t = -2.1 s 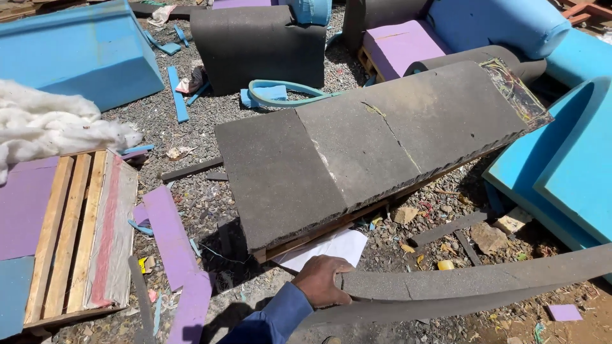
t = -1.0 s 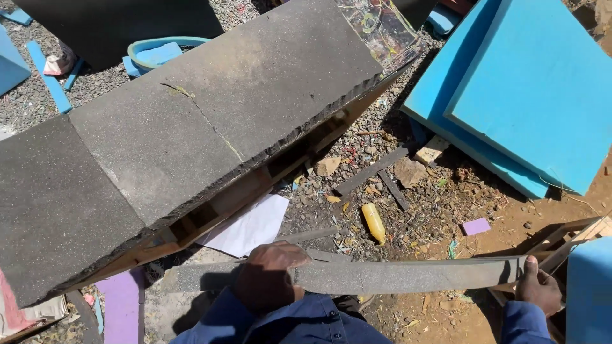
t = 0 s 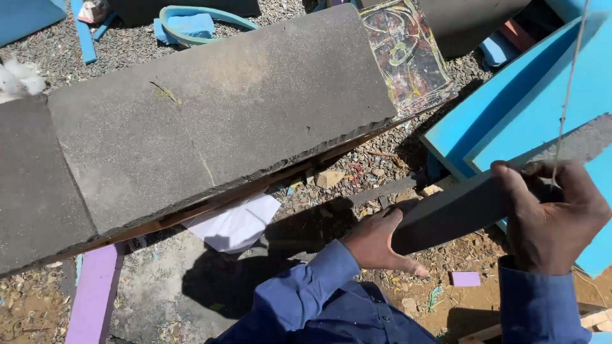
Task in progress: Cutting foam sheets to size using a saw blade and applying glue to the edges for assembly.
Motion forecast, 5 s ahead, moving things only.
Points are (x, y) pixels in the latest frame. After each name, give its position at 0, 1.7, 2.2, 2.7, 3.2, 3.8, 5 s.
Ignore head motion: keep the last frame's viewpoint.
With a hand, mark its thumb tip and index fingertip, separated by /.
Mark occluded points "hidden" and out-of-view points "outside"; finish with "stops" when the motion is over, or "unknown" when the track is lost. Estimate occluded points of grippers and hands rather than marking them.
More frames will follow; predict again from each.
dark grey foam sheet: (483, 199) (552, 45) (461, 52) (451, 53) (453, 48) (453, 40) (476, 25)
metal hacksaw blade: (569, 91) outside outside outside outside outside outside
left hand: (411, 267)/(403, 224) (484, 167)/(492, 164) (449, 153)/(450, 152) unknown
right hand: (505, 164)/(535, 167) outside outside outside outside outside outside

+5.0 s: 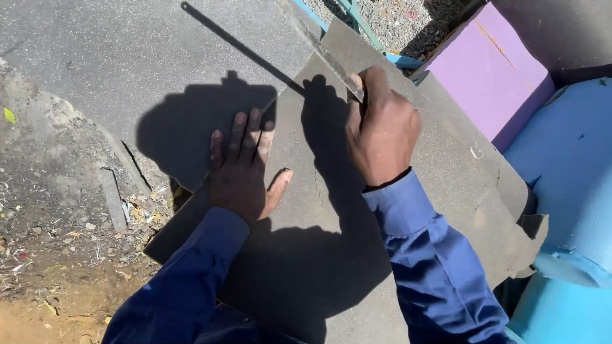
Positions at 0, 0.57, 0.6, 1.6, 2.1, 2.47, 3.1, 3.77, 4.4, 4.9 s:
dark grey foam sheet: (368, 220) (381, 215) (379, 215) (339, 204) (352, 213) (351, 199) (371, 248) (380, 201) (380, 230) (401, 203)
metal hacksaw blade: (323, 52) (253, 90) (251, 101) outside outside (353, 23) (260, 121) (250, 116) stops
left hand: (292, 170)/(271, 121) (293, 169)/(269, 119) (293, 168)/(270, 118) (291, 169)/(269, 119) (291, 167)/(270, 118) (294, 170)/(273, 122) (284, 175)/(265, 131) (229, 161)/(216, 169) (293, 210)/(236, 167) (294, 202)/(240, 158)
right hand: (345, 89)/(352, 92) (308, 140)/(322, 130) (307, 143)/(321, 136) (343, 26)/(358, 42) (344, 27)/(357, 34) (383, 73)/(389, 70) (308, 165)/(325, 143) (307, 160)/(320, 140) stops

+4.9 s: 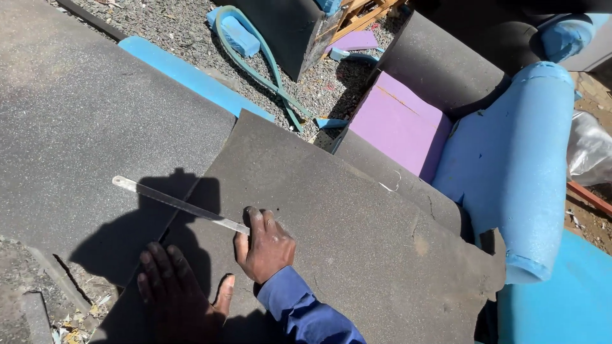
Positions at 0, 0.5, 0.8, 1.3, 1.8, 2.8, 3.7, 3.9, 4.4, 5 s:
dark grey foam sheet: (316, 253) (325, 277) (288, 286) stops
metal hacksaw blade: (183, 205) (241, 163) (296, 186) (248, 194) (240, 203) (301, 116) (391, 127) (356, 200) (352, 259) outside
left hand: (231, 278)/(168, 248) (250, 272)/(209, 226) (251, 270)/(210, 227) (248, 265)/(210, 225) (248, 267)/(209, 227) (252, 265)/(208, 226) (247, 266)/(208, 226) (245, 268)/(208, 226) (253, 258)/(214, 221) (292, 256)/(272, 206)
right hand: (239, 233)/(251, 211) (260, 218)/(263, 210) (286, 231)/(279, 247) (263, 257)/(252, 251) (260, 260)/(252, 250) (326, 149)/(328, 152) (364, 186)/(354, 183) (352, 242)/(356, 233) (348, 301)/(337, 295) outside

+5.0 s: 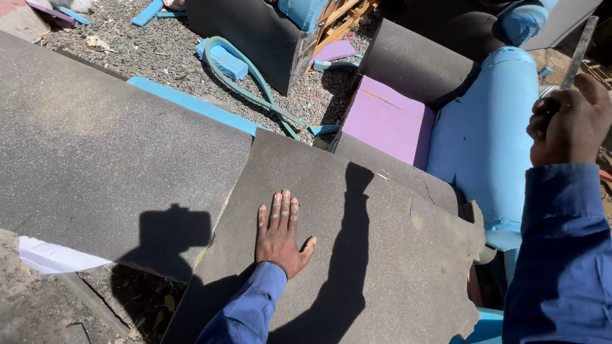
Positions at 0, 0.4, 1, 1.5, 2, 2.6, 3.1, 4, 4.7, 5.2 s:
metal hacksaw blade: (578, 57) (461, 115) (365, 163) (351, 219) (356, 205) (354, 206) (345, 262) (337, 272) (329, 322) (327, 299)
left hand: (316, 238)/(294, 198) (316, 237)/(294, 198) (321, 239)/(294, 200) (320, 238)/(294, 201) (319, 239)/(293, 201) (320, 237)/(293, 200) (320, 236)/(294, 195) (320, 236)/(294, 196) (321, 236)/(296, 196) (327, 278)/(308, 230)
right hand: (560, 101)/(573, 72) (569, 81)/(565, 85) (358, 199)/(366, 185) (343, 245)/(352, 229) (349, 226)/(354, 207) (346, 225)/(351, 207) (344, 294)/(348, 267) (335, 301)/(337, 271) outside/(332, 321) (326, 327)/(329, 299)

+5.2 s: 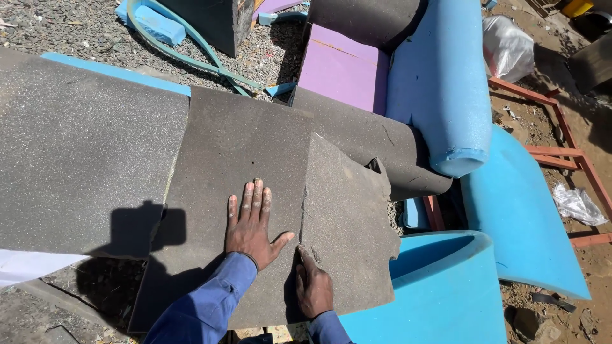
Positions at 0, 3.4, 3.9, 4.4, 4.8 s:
metal hacksaw blade: (299, 250) hidden hidden (449, 283) (432, 276)
jagged grey foam offcut: (349, 227) hidden hidden (489, 295) (478, 299)
left hand: (292, 230)/(266, 187) (297, 246)/(275, 203) (291, 241)/(259, 201) (289, 242)/(256, 202) (289, 235)/(255, 194)

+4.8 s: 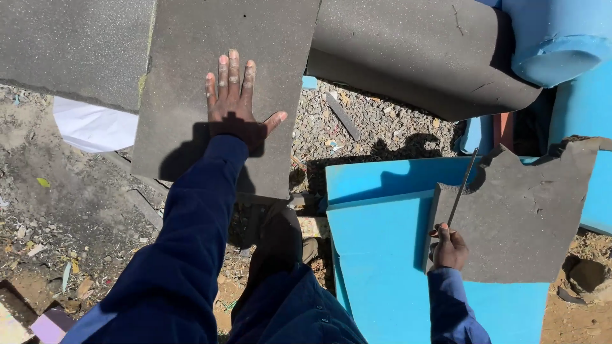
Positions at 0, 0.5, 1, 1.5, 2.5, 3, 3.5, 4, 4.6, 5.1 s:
dark grey foam sheet: (225, 81) (225, 81) (225, 81) (225, 81) (230, 75) (233, 74) (242, 66) (222, 74) stops
metal hacksaw blade: (462, 189) (431, 160) outside (74, 61) (132, 122) (138, 136) (171, 128) (206, 126) (219, 148) (258, 154)
left hand: (287, 114)/(250, 60) (284, 114)/(245, 60) (279, 124)/(242, 69) (229, 96)/(176, 81) (138, 133)/(145, 146) (150, 129)/(150, 145) (156, 128)/(151, 143) (171, 162)/(169, 205) (205, 159)/(202, 187) (205, 159)/(200, 187)
right hand: (444, 224)/(437, 232) (421, 196)/(413, 203) (330, 60)/(331, 56) (140, 23)/(137, 25) (107, 120)/(120, 120) (135, 128)/(150, 130) (166, 130)/(179, 129) (204, 134)/(210, 133) (227, 148)/(234, 147) (252, 139)/(263, 142)

